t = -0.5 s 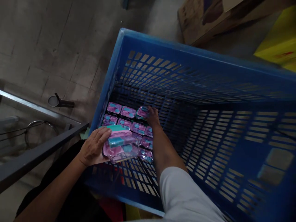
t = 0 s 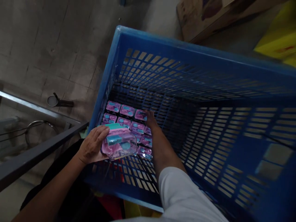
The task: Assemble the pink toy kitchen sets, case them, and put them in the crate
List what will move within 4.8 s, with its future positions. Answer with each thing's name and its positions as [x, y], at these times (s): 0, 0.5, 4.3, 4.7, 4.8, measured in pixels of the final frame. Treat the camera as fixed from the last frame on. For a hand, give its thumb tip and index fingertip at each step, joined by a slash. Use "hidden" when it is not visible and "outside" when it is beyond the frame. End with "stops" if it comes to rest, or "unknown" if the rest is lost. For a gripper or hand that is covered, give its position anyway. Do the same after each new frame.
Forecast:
left hand: [112, 150]/[110, 128] [112, 150]/[110, 128] outside outside outside

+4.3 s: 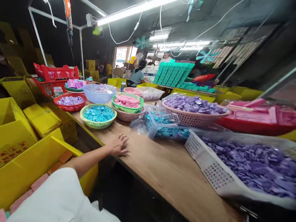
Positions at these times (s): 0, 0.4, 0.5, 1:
left hand: [128, 150]/[129, 138] [133, 155]/[133, 140] [131, 154]/[132, 139] [128, 149]/[130, 140]

